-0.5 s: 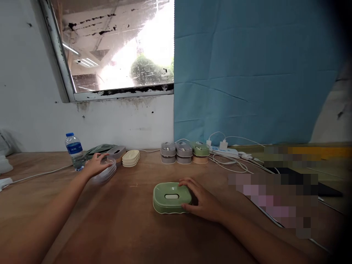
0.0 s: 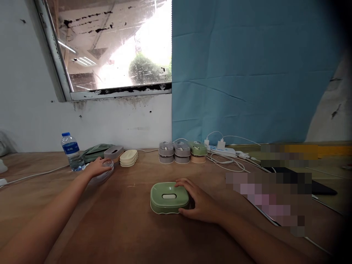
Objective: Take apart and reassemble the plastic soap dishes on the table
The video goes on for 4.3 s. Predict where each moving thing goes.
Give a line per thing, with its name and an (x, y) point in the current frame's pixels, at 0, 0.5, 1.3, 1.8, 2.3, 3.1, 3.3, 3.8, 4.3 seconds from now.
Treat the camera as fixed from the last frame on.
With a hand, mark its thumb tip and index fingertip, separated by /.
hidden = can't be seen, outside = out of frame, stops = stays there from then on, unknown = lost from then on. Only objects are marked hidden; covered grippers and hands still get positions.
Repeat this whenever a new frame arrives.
green slotted soap dish tray: (169, 197) (169, 197) (166, 192) (166, 193) (155, 180) (142, 171) (141, 173) (143, 175) (123, 172)
cream soap dish base: (169, 212) (168, 212) (170, 208) (170, 209) (170, 200) (170, 201) (170, 200) (169, 201) (167, 203)
left hand: (111, 166)/(111, 160) (117, 159)/(113, 156) (158, 211)/(158, 178) (156, 206)/(157, 183) (143, 181)/(149, 179) (143, 176)/(136, 174) (144, 180)/(136, 177) (143, 188)/(146, 179) (127, 184)/(131, 174)
right hand: (182, 211)/(175, 188) (182, 215)/(175, 183) (179, 211)/(179, 174) (180, 212)/(180, 174) (183, 219)/(179, 177) (184, 218)/(177, 184) (183, 217)/(177, 184) (187, 223)/(175, 191) (186, 223)/(177, 201)

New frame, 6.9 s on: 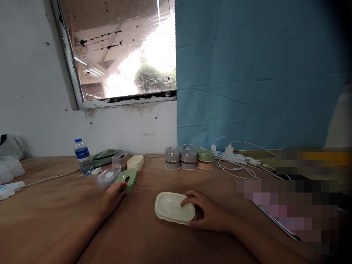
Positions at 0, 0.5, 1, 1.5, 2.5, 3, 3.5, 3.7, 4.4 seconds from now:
cream soap dish base: (174, 208) (174, 205) (177, 190) (151, 181) (144, 179) stops
clear soap dish lid with sticker: (172, 151) (172, 151) (172, 151) (172, 151) (174, 151) (170, 158) (177, 204) (177, 205) (179, 191)
gray slotted soap dish tray: (172, 156) (172, 156) (172, 156) (172, 156) (174, 156) (170, 162) (178, 213) stops
left hand: (123, 192)/(127, 186) (124, 189)/(127, 183) (188, 214)/(183, 188) (147, 191)/(151, 182) (179, 159)/(167, 148) (172, 167)/(162, 157) (164, 232)/(172, 196) (164, 231)/(170, 194) (159, 190)/(163, 187)
right hand: (192, 229)/(183, 207) (190, 226)/(182, 204) (188, 194)/(183, 191) (190, 198)/(187, 201) (193, 205)/(190, 206) (198, 190)/(196, 178) (193, 227)/(181, 189) (192, 229)/(181, 189) (192, 202)/(191, 182)

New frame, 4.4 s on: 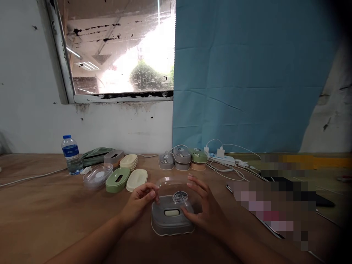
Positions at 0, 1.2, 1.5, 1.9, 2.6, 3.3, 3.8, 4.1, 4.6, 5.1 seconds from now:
clear soap dish lid with sticker: (175, 193) (98, 172) stops
gray slotted soap dish tray: (172, 215) (172, 214) (172, 214) (173, 214) (174, 202) (176, 206) (141, 172) (123, 168) (119, 173) (119, 173)
cream soap dish base: (172, 233) (172, 233) (172, 233) (173, 233) (174, 218) (178, 225) (175, 208) stops
left hand: (154, 192)/(158, 188) (89, 183)/(93, 181) (92, 182)/(94, 175) (152, 230)/(160, 205) (170, 218)/(168, 201) (165, 234)/(170, 213) (142, 192)/(142, 184) (127, 179)/(126, 173) (124, 179)/(122, 176) (124, 180)/(122, 176)
right hand: (187, 203)/(187, 184) (186, 207)/(179, 200) (185, 223)/(176, 198) (188, 240)/(174, 203) (186, 219)/(181, 186) (189, 225)/(181, 184) (187, 227)/(181, 183) (188, 228)/(180, 185) stops

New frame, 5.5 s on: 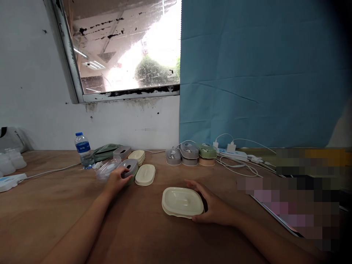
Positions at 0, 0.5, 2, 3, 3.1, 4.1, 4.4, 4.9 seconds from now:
cream soap dish base: (183, 202) (182, 200) (146, 171) stops
clear soap dish lid with sticker: (173, 153) (173, 153) (173, 153) (173, 153) (173, 153) (173, 153) (175, 152) (170, 160)
gray slotted soap dish tray: (173, 158) (173, 158) (173, 158) (173, 158) (173, 158) (173, 158) (176, 157) (170, 165)
left hand: (133, 175)/(130, 172) (143, 181)/(144, 174) (154, 179)/(154, 171) (150, 184)/(149, 177) (150, 182)/(149, 177) (162, 183)/(163, 172) (182, 166)/(176, 153) (178, 170)/(165, 160)
right hand: (195, 221)/(187, 181) (194, 216)/(186, 183) (194, 190)/(191, 183) (194, 193)/(191, 186) (195, 193)/(191, 186) (194, 193)/(190, 186) (194, 195)/(188, 188) (197, 190)/(192, 182)

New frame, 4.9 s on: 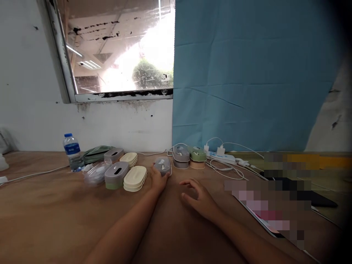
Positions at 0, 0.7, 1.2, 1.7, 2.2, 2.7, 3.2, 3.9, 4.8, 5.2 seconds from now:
clear soap dish lid with sticker: (162, 164) (171, 200) (174, 188) (145, 157) (144, 160) stops
gray slotted soap dish tray: (162, 168) (173, 209) (174, 209) (174, 209) (174, 209) (174, 205) (173, 199) (138, 149) (120, 164) (120, 165)
cream soap dish base: hidden (173, 225) (174, 226) (174, 226) (174, 226) (173, 223) (179, 216) (177, 197) stops
left hand: (169, 174)/(157, 163) (159, 223)/(164, 189) (155, 182)/(154, 175) (149, 157)/(151, 154) (147, 163)/(147, 160) (171, 199)/(173, 176) (169, 208)/(167, 180) (140, 152)/(130, 145) (127, 166)/(114, 156) (126, 168)/(116, 155)
right hand: (185, 194)/(181, 185) (183, 219)/(174, 188) (183, 202)/(182, 177) (186, 193)/(186, 172) (186, 195)/(184, 176) (186, 225)/(178, 184) (186, 212)/(182, 175) (183, 207)/(183, 176) stops

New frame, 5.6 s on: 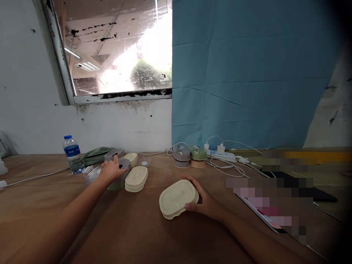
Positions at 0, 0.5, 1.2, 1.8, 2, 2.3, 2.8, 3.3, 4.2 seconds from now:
cream soap dish base: (178, 198) (179, 198) (182, 189) (158, 156) (140, 145) (137, 149) (136, 151) (135, 151) (131, 152)
left hand: (127, 168)/(115, 157) (127, 166)/(114, 158) (173, 208)/(173, 202) (153, 167)/(155, 161) (140, 153)/(140, 149) (135, 155)/(135, 152) (133, 158)/(134, 154) (144, 152)/(143, 146) (183, 165)/(172, 153)
right hand: (186, 206)/(183, 177) (186, 206)/(183, 177) (187, 195)/(187, 177) (190, 183)/(190, 174) (192, 182)/(191, 179) (193, 183)/(193, 185) (194, 182)/(193, 186) (194, 182)/(193, 185) (197, 181)/(196, 179)

